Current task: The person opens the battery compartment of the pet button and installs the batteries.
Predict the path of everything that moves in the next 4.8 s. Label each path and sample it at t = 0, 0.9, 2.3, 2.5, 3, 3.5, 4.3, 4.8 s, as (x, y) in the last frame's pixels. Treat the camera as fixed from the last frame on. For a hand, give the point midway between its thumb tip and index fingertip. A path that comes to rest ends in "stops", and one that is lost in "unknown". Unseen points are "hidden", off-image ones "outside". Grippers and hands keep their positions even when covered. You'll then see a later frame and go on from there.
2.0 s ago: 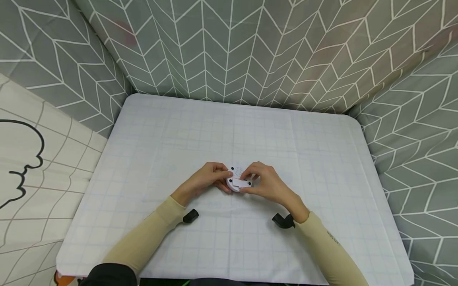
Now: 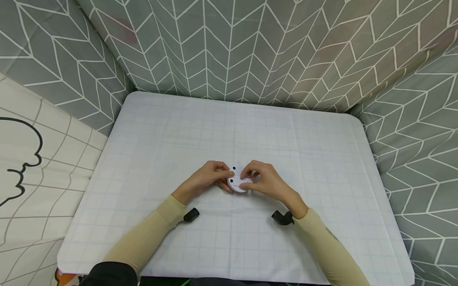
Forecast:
right hand: (240, 184) (240, 184) (248, 176) (247, 176) (244, 174) (243, 174) (240, 172) (238, 176)

